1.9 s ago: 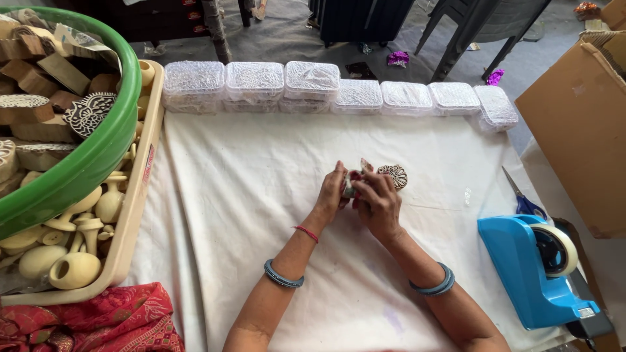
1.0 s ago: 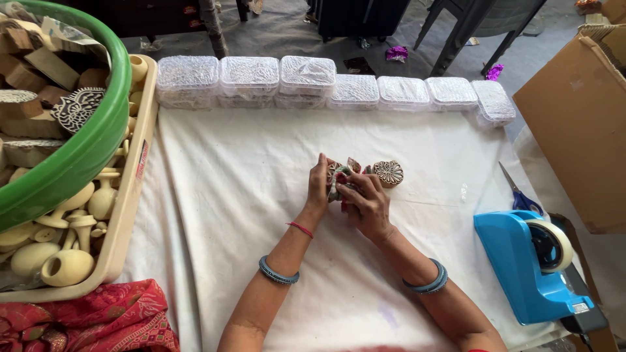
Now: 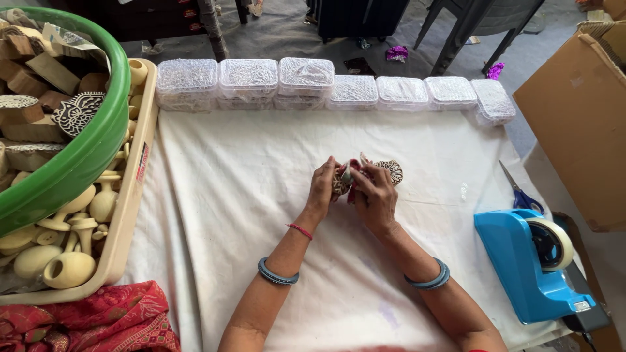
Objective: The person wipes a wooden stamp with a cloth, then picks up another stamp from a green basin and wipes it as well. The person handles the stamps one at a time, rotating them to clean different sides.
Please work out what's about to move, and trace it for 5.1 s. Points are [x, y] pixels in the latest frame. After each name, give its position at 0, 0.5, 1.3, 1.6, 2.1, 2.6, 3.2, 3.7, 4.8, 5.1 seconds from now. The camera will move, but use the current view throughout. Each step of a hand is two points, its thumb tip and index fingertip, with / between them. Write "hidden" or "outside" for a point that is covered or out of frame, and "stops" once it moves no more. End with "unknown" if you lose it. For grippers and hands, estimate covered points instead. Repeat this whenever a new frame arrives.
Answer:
round wooden stamp with snowflake pattern: [338, 180] [329, 170] [337, 178] [332, 165] [351, 181] [344, 164] [347, 163] [347, 170] [350, 171] [350, 164]
small red and green wiping cloth: [351, 181] [348, 182] [348, 182] [358, 186] [363, 187] [354, 182] [360, 181] [363, 180] stops
left hand: [331, 158]/[344, 172] [315, 151]/[329, 161] [330, 155]/[342, 171] [314, 149]/[336, 151] [347, 163]/[356, 170] [334, 160]/[347, 158] [347, 167]/[344, 156] [345, 164]/[338, 166] [350, 169]/[341, 165] [345, 172]/[351, 150]
right hand: [359, 187]/[352, 168] [354, 192]/[346, 173] [357, 183]/[348, 168] [362, 177]/[360, 164] [368, 173]/[364, 158] [343, 183]/[363, 157] [356, 174]/[365, 157] [344, 185]/[364, 178] [347, 184]/[366, 161] [351, 179]/[367, 166]

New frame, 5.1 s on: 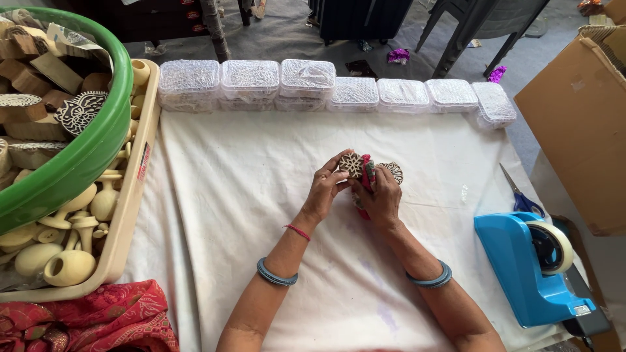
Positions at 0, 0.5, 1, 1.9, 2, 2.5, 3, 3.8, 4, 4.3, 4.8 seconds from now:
small red and green wiping cloth: [366, 180] [364, 180] [361, 179] [353, 178] [348, 181] [349, 180] [350, 180] [344, 185] [350, 184] [346, 187] [352, 181]
left hand: [345, 173]/[351, 151] [354, 177]/[339, 151] [353, 184]/[350, 159] [353, 180]/[344, 153] [347, 176]/[339, 152] [352, 182]/[346, 155] [352, 182]/[345, 156] [345, 182]/[344, 154] [346, 180]/[341, 152] [344, 181]/[345, 152] [356, 184]/[351, 157]
right hand: [351, 180]/[367, 167] [364, 171]/[373, 160] [362, 178]/[363, 160] [359, 185]/[354, 166] [351, 187]/[345, 170] [357, 186]/[351, 169] [358, 186]/[353, 167] [353, 191]/[342, 174] [359, 185]/[350, 173] [355, 189]/[345, 177] [361, 184]/[352, 166]

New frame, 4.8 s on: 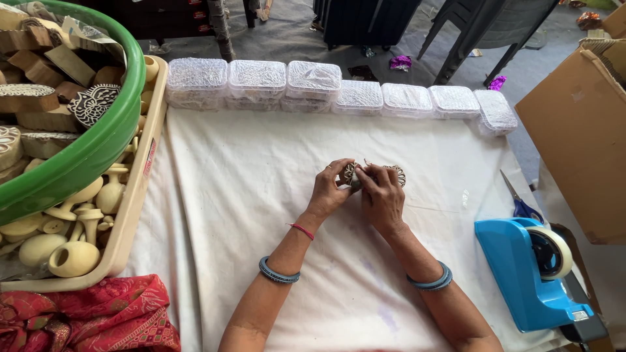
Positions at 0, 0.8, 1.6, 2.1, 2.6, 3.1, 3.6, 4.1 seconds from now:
small red and green wiping cloth: [357, 183] [349, 208] stops
left hand: [360, 187]/[355, 160] [347, 180]/[347, 150] [354, 186]/[352, 155] [355, 179]/[343, 153] [356, 183]/[354, 156] [349, 181]/[349, 154] [354, 177]/[345, 151] [354, 182]/[350, 153]
right hand: [366, 186]/[357, 169] [345, 196]/[342, 170] [348, 188]/[348, 163] [353, 182]/[359, 159] [351, 185]/[352, 161] [346, 192]/[342, 173] [357, 183]/[354, 167] [347, 190]/[345, 169]

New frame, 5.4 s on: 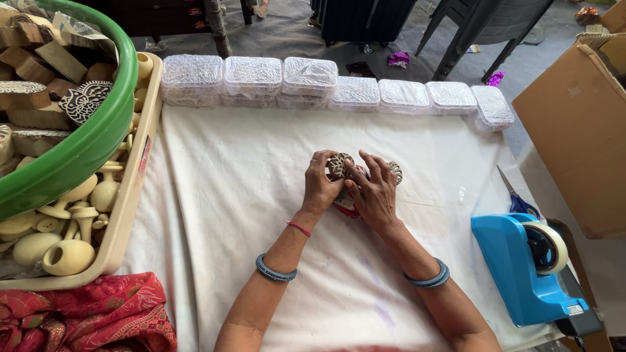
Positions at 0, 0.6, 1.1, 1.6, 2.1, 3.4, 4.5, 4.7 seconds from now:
round wooden stamp with snowflake pattern: [340, 165] [344, 168] [339, 163] [339, 162] [343, 165] [350, 168] [357, 179] [357, 180]
left hand: [344, 176]/[335, 154] [350, 181]/[340, 155] [348, 171]/[335, 151] [343, 168]/[334, 150] [352, 177]/[340, 153] [358, 181]/[348, 153] [351, 190]/[358, 165] [351, 192]/[358, 166]
right hand: [347, 181]/[348, 161] [347, 182]/[346, 161] [351, 179]/[350, 162] [345, 184]/[343, 168] [342, 187]/[340, 167] [370, 167]/[382, 146] [346, 179]/[376, 148] [343, 186]/[373, 147]

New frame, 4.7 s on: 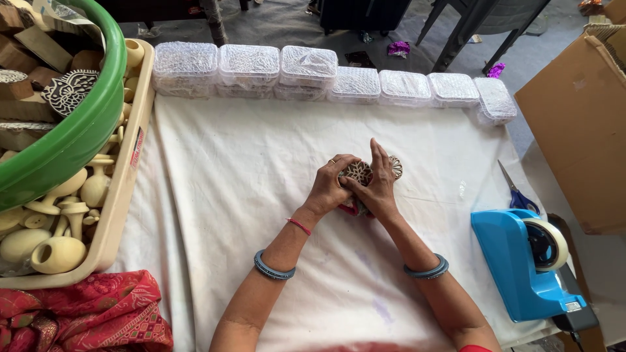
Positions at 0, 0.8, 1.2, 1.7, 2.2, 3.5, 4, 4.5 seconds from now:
round wooden stamp with snowflake pattern: [357, 174] [360, 171] [364, 170] [361, 174] [361, 172] [360, 171] [358, 168] [332, 150]
small red and green wiping cloth: [353, 206] [353, 206] [353, 206] [353, 206] [353, 206] [353, 206] [353, 206] [346, 192]
left hand: [351, 186]/[358, 160] [367, 190]/[362, 153] [363, 187]/[358, 149] [368, 190]/[359, 161] [364, 185]/[358, 157] [361, 184]/[357, 157] [363, 182]/[353, 154] [344, 162]/[327, 136]
right hand: [342, 180]/[374, 140] [377, 161]/[364, 163] [381, 158]/[360, 162] [378, 160]/[363, 170] [357, 175]/[355, 171] [356, 175]/[353, 170] [380, 163]/[370, 170] [349, 195]/[342, 178]

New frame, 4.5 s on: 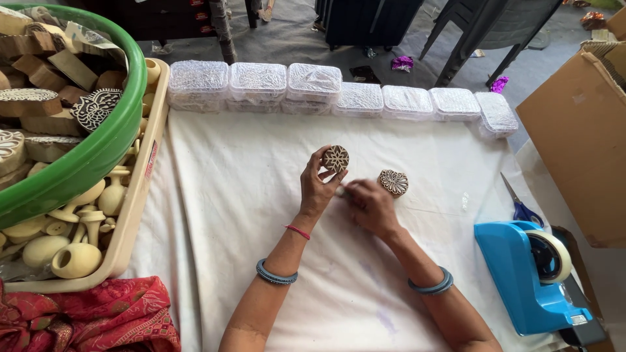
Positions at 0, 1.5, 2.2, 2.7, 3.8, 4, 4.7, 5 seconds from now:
round wooden stamp with snowflake pattern: [335, 158] [350, 178] [347, 170] [349, 174] [353, 184] [351, 182] [346, 176] [344, 169]
small red and green wiping cloth: [350, 197] [354, 183] [365, 182] [366, 183] [365, 183] [361, 183] [359, 187] [371, 198]
left hand: [347, 170]/[330, 144] [356, 189]/[354, 166] [358, 182]/[347, 158] [359, 187]/[351, 162] [364, 197]/[361, 173] [362, 196]/[358, 172] [357, 188]/[352, 165] [354, 182]/[349, 161]
right hand: [352, 202]/[345, 186] [359, 190]/[354, 174] [370, 186]/[366, 174] [366, 191]/[361, 175] [370, 187]/[363, 176] [369, 189]/[359, 176] [363, 197]/[351, 184] [374, 185]/[370, 170]

